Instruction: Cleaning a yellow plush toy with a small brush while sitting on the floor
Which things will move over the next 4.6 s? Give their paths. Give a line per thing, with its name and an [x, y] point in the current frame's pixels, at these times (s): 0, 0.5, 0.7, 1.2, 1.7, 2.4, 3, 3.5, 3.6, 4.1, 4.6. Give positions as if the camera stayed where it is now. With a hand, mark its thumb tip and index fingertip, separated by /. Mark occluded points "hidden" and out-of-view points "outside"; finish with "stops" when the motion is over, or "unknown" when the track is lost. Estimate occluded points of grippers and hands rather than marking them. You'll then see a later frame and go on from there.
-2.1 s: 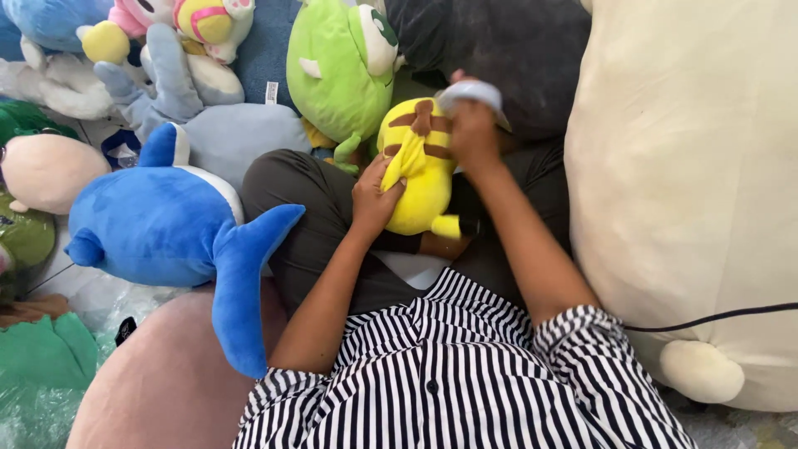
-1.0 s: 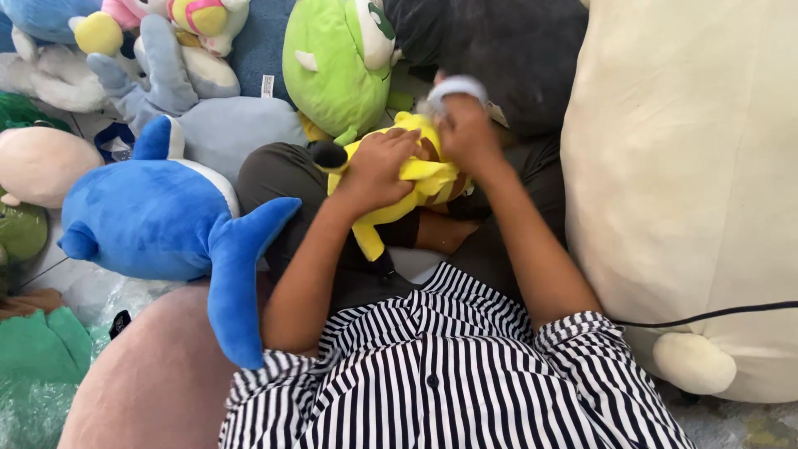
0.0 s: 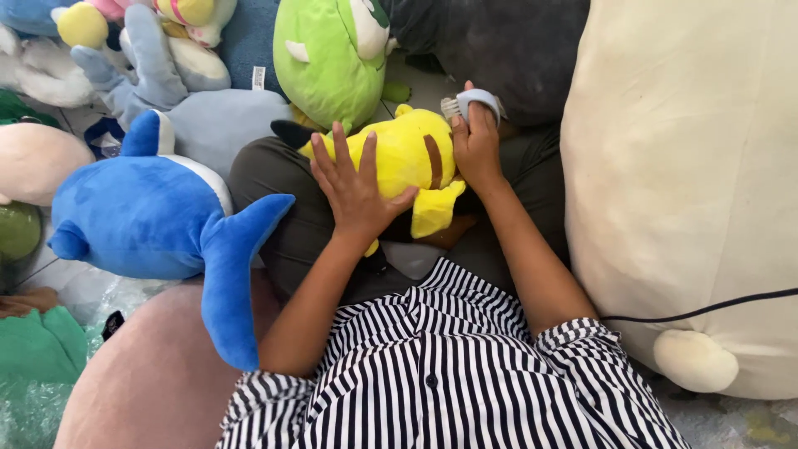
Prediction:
yellow Pikachu plush toy: [397, 160] [395, 158] [401, 151] [398, 152] [394, 164] [390, 162] [387, 165] [393, 165] [390, 165] [388, 173] [389, 177]
small pale blue scrub brush: [471, 107] [466, 114] [405, 178] [404, 180] [471, 149] [463, 156] [465, 136] [490, 134] [447, 158] [462, 129] [467, 146]
left hand: [419, 181]/[370, 134] [412, 181]/[380, 151] [394, 169]/[373, 150] [390, 166]/[368, 153] [372, 183]/[298, 173] [360, 156]/[343, 144] [345, 168]/[336, 153] [327, 167]/[322, 156] [328, 167]/[323, 156] [363, 183]/[349, 180] [376, 209]/[338, 173]
right hand: [456, 115]/[468, 81] [436, 124]/[446, 91] [368, 202]/[370, 182] [373, 193]/[373, 179] [443, 157]/[459, 128] [437, 164]/[447, 136] [435, 144]/[449, 111] [469, 137]/[481, 110] [436, 169]/[444, 138] [431, 142]/[444, 106] [445, 154]/[447, 126]

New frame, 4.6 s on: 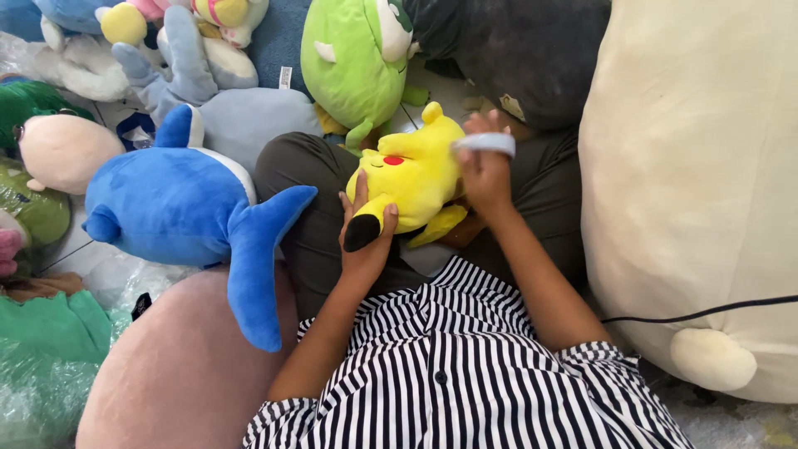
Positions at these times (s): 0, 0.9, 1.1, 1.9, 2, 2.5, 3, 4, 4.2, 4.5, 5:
yellow Pikachu plush toy: [407, 172] [409, 170] [413, 168] [409, 171] [408, 173] [408, 175] [409, 176] [416, 157] [415, 158] [406, 153] [404, 154]
small pale blue scrub brush: [484, 145] [490, 129] [436, 177] [489, 126] [471, 136] [463, 131] [451, 111] [492, 129] [501, 135] [455, 152] [466, 147]
left hand: [393, 204]/[358, 168] [389, 198]/[369, 167] [382, 197]/[367, 168] [387, 199]/[368, 169] [386, 203]/[368, 173] [387, 205]/[372, 176] [388, 207]/[373, 178] [385, 146]/[379, 148] [380, 145]/[374, 144] [376, 144]/[368, 135] [369, 152]/[361, 136]
right hand: [462, 152]/[464, 125] [453, 134]/[463, 118] [412, 184]/[410, 164] [448, 132]/[459, 115] [434, 144]/[437, 145] [424, 140]/[428, 137] [414, 128]/[426, 127] [478, 122]/[481, 120] [478, 133]/[506, 104] [420, 158]/[435, 125] [469, 148]/[460, 127]

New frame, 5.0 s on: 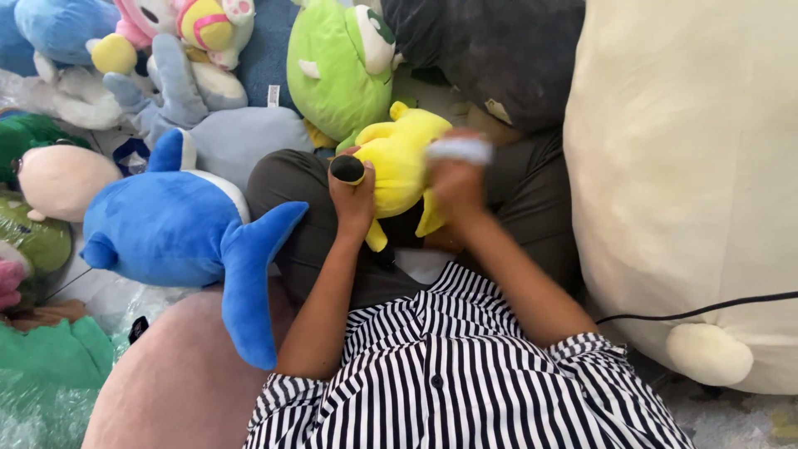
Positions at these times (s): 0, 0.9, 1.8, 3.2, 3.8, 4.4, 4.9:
yellow Pikachu plush toy: [398, 161] [408, 166] [406, 173] [413, 158] stops
small pale blue scrub brush: [459, 151] [493, 129] [483, 132] [468, 180] [468, 148] [491, 119] [497, 118]
left hand: [363, 160]/[354, 145] [374, 184]/[363, 184] [374, 202]/[350, 187] [445, 154]/[433, 131] [408, 145]/[409, 144] [409, 150]/[411, 151] [406, 151]/[408, 151]
right hand: [461, 151]/[452, 131] [466, 129]/[477, 126] [462, 130]/[465, 128] [432, 177]/[449, 156] [440, 154]/[443, 144] [467, 125]/[475, 95] [479, 125]/[478, 103]

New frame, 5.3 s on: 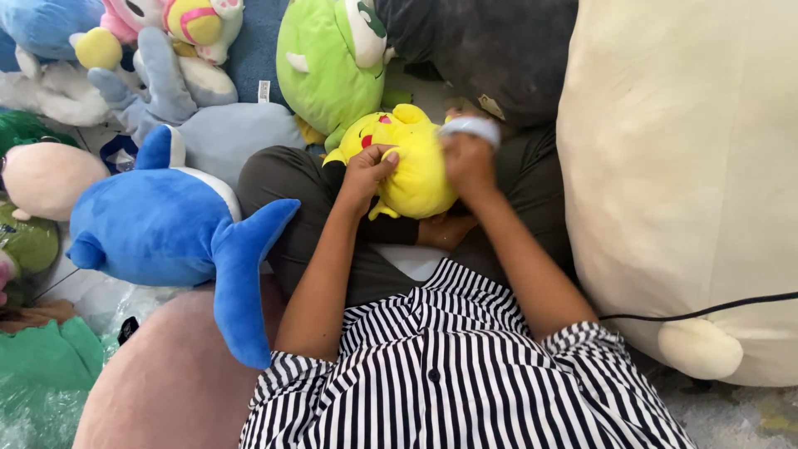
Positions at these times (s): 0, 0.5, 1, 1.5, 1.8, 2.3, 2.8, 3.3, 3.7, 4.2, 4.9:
yellow Pikachu plush toy: [401, 161] [403, 158] [410, 171] [418, 172] [416, 160] [410, 147] [420, 151] [424, 152] [429, 150] [428, 151] [420, 152]
small pale blue scrub brush: [469, 130] [466, 135] [491, 142] [483, 156] [472, 181] [457, 183] [457, 190] [441, 153] [416, 183] [425, 171] [483, 116]
left hand: [398, 151]/[401, 150] [390, 149]/[396, 146] [404, 197]/[408, 190] [417, 198]/[376, 168] [398, 182]/[370, 127] [398, 135]/[378, 105] [411, 155]/[385, 135] [392, 157]/[382, 143] [387, 163]/[376, 139] [391, 159]/[376, 141] [392, 168]/[382, 152]
right hand: [436, 131]/[446, 135] [435, 142]/[439, 145] [470, 135]/[467, 138] [465, 157]/[468, 162] [460, 178]/[460, 178] [437, 171]/[440, 181] [437, 190]/[458, 200] [417, 163]/[418, 149] [382, 199]/[380, 174] [399, 181]/[395, 173] [452, 123]/[465, 96]

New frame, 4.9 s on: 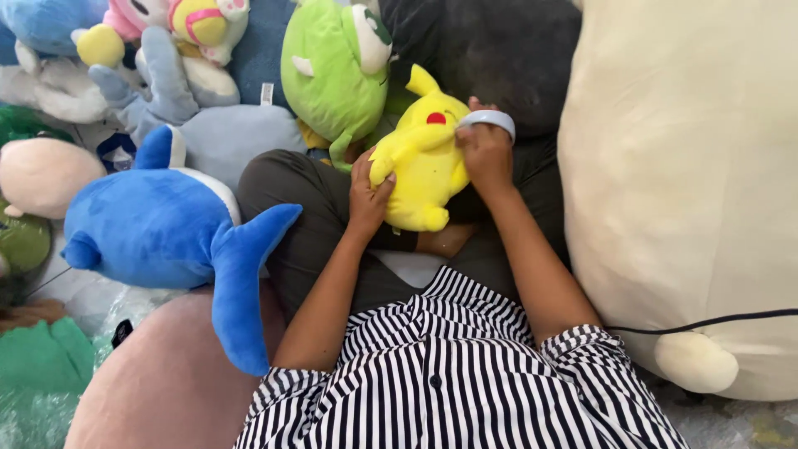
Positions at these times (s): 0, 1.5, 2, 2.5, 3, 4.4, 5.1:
yellow Pikachu plush toy: [421, 157] [408, 149] [407, 146] [409, 161] [410, 161] [408, 162] [404, 164]
small pale blue scrub brush: [485, 123] [474, 131] [472, 116] [484, 122] [486, 126] [464, 105] [427, 135]
left hand: [393, 173]/[384, 156] [393, 146]/[349, 113] [389, 132]/[367, 133] [419, 178]/[403, 178] [398, 171]/[387, 168] [409, 176]/[394, 169] [409, 185]/[396, 180]
right hand: [454, 129]/[467, 102] [454, 155]/[469, 101] [466, 127]/[466, 85] [469, 136]/[464, 102] [472, 133]/[466, 108] [449, 125]/[437, 98] [411, 152]/[408, 148]

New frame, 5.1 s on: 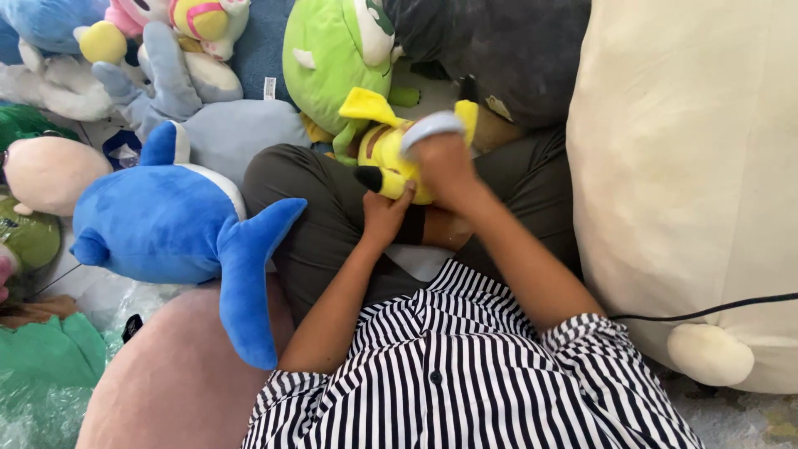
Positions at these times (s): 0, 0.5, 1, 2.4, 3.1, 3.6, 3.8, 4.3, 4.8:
yellow Pikachu plush toy: [409, 160] [415, 160] [417, 150] [410, 149] [404, 155] [392, 159] stops
small pale blue scrub brush: [431, 130] [473, 118] [403, 182] [442, 147] [477, 134] [451, 161] [461, 154] [458, 121] [469, 128]
left hand: [414, 181]/[401, 175] [407, 177]/[386, 163] [371, 172]/[371, 173] [375, 185]/[373, 184] [333, 177]/[320, 171] [425, 147]/[417, 115] [421, 149]/[405, 130] [394, 147]/[403, 145] [390, 141]/[395, 154]
right hand: [416, 147]/[412, 144] [459, 136]/[457, 120] [382, 185]/[371, 164] [423, 148]/[413, 138] [456, 146]/[483, 111] [430, 174]/[446, 136] [451, 163]/[455, 133] [454, 137]/[443, 95] [457, 132]/[458, 103]

